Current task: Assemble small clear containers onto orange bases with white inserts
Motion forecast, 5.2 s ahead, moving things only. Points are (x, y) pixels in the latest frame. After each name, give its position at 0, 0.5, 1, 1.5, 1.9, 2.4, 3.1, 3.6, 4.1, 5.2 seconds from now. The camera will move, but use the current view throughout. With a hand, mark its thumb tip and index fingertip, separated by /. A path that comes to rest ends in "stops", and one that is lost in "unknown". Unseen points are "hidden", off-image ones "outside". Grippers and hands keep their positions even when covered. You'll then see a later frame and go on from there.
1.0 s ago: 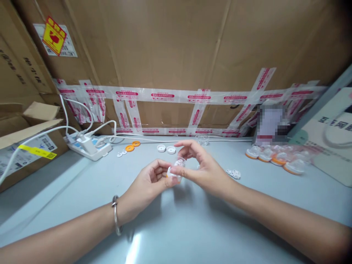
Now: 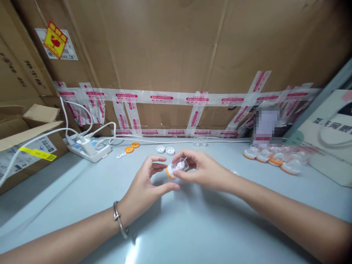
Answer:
clear container with orange base: (176, 169) (242, 145) (247, 150) hidden hidden hidden hidden hidden hidden hidden
orange round base: (129, 150) (129, 150) (129, 150) (129, 150) (129, 150) (129, 149) (128, 148) (136, 150) (157, 154) (197, 220)
small white disc with peg: (123, 154) (123, 154) (123, 154) (121, 154) (120, 154) (151, 156) (184, 194) stops
left hand: (176, 182)/(166, 163) (171, 176)/(172, 170) (170, 176)/(173, 172) (141, 148)/(142, 149) (119, 152)/(119, 153) (148, 158)/(148, 160) (133, 147)/(130, 143) (132, 152)/(130, 152) (153, 155)/(147, 147) (116, 188)/(118, 187)
right hand: (177, 171)/(175, 164) (240, 143)/(237, 144) (244, 146)/(250, 151) (219, 143)/(220, 142) (212, 151)/(211, 147) (210, 151)/(207, 146) (197, 159)/(194, 157) (208, 200)/(201, 200) (209, 188)/(204, 192) (203, 214)/(191, 205)

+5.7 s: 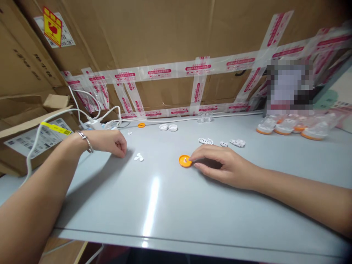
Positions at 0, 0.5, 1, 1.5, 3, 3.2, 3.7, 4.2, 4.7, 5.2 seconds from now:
tiny white gear: (139, 155) (159, 156) (185, 157) stops
left hand: (123, 155)/(122, 158) (170, 149)/(169, 150) (183, 159)/(185, 160) (178, 162)/(185, 161) (177, 164)/(187, 164) (178, 164)/(184, 164) (143, 125)/(144, 123) (152, 137)/(157, 134) (132, 151)/(134, 151) (138, 155)/(138, 155)
right hand: (200, 168)/(188, 164) (193, 169)/(186, 158) (194, 166)/(188, 158) (193, 165)/(186, 159) (191, 165)/(184, 164) (190, 164)/(184, 165) (191, 165)/(183, 160) (212, 136)/(206, 136) (209, 139)/(205, 141) (197, 163)/(187, 154)

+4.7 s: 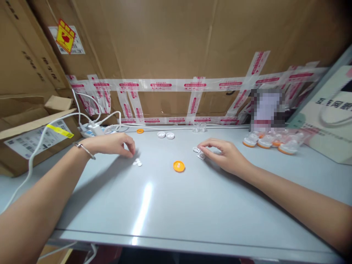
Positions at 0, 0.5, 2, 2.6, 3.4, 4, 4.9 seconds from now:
tiny white gear: (137, 160) (138, 159) (145, 152) (175, 162) (176, 162) (175, 162) hidden
tiny white gear: hidden hidden hidden hidden hidden (145, 162) (182, 163)
left hand: (132, 156)/(134, 156) (137, 160)/(137, 160) (144, 149)/(145, 153) (172, 160)/(172, 163) (161, 151)/(164, 152) (146, 163)/(146, 163) (182, 158)/(179, 154)
right hand: (202, 149)/(198, 151) (190, 170)/(182, 161) (189, 170)/(179, 167) (190, 171)/(177, 168) (189, 171)/(176, 166) (190, 170)/(179, 167) (190, 168)/(181, 163)

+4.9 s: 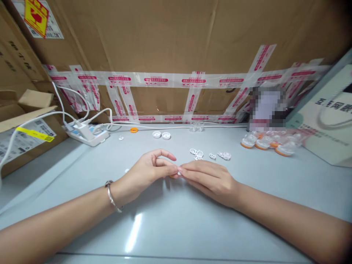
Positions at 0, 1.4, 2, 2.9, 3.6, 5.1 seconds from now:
white round cup housing: (167, 135) (167, 135) (167, 135) (168, 135) (170, 167) (178, 173)
left hand: (180, 168)/(176, 162) (172, 177)/(170, 178) (172, 176)/(170, 178) (168, 138)/(172, 130) (170, 171)/(177, 163) (175, 178)/(181, 176)
right hand: (188, 180)/(179, 175) (182, 178)/(176, 177) (182, 177)/(177, 179) (180, 185)/(180, 165) (179, 184)/(175, 169) (181, 183)/(175, 172)

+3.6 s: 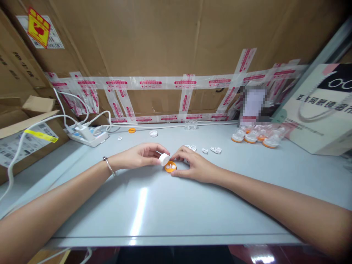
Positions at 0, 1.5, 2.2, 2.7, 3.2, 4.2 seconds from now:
orange round base: (171, 167) (172, 168) (165, 168) (162, 171) stops
white round cup housing: (164, 159) (172, 165) (164, 164) (160, 168) stops
white perforated insert: (205, 150) (205, 150) (205, 150) (203, 149) (171, 159) (160, 149)
left hand: (164, 162)/(170, 156) (169, 169)/(174, 167) (166, 171)/(170, 167) (161, 154)/(164, 147) (173, 166)/(181, 158) (159, 154)/(165, 146)
right hand: (173, 175)/(170, 162) (174, 173)/(169, 165) (187, 153)/(185, 148) (199, 148)/(202, 150) (172, 161)/(169, 164) (218, 155)/(221, 151)

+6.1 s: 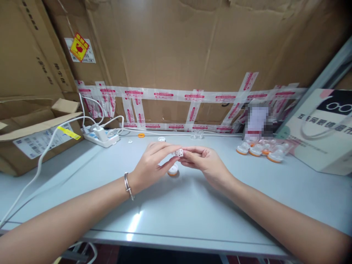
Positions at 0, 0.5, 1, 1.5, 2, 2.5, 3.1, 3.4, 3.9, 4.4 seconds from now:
white perforated insert: (178, 153) (176, 152) (179, 156) (171, 150) (172, 150) (178, 157) (179, 156) (179, 156) (181, 155) (172, 166)
white perforated insert: (180, 153) (179, 152) (181, 155) (172, 150) (173, 150) hidden hidden hidden hidden hidden
white perforated insert: (199, 156) (199, 156) (199, 156) (199, 156) (200, 156) (183, 157) (182, 156) (181, 155) (182, 155) (173, 165)
left hand: (177, 157)/(184, 149) (177, 157)/(183, 148) (179, 160)/(184, 154) (171, 154)/(176, 147) (170, 153)/(174, 147) (181, 161)/(186, 154) (179, 160)/(183, 153) (180, 162)/(184, 154) (171, 180)/(172, 164) (175, 178)/(170, 169)
right hand: (182, 151)/(178, 150) (184, 151)/(178, 151) (178, 157)/(181, 157) (205, 147)/(209, 150) (201, 153)/(203, 154) (182, 156)/(181, 153) (184, 154)/(178, 150) (181, 159)/(179, 155) (182, 157)/(177, 152) (173, 167)/(169, 165)

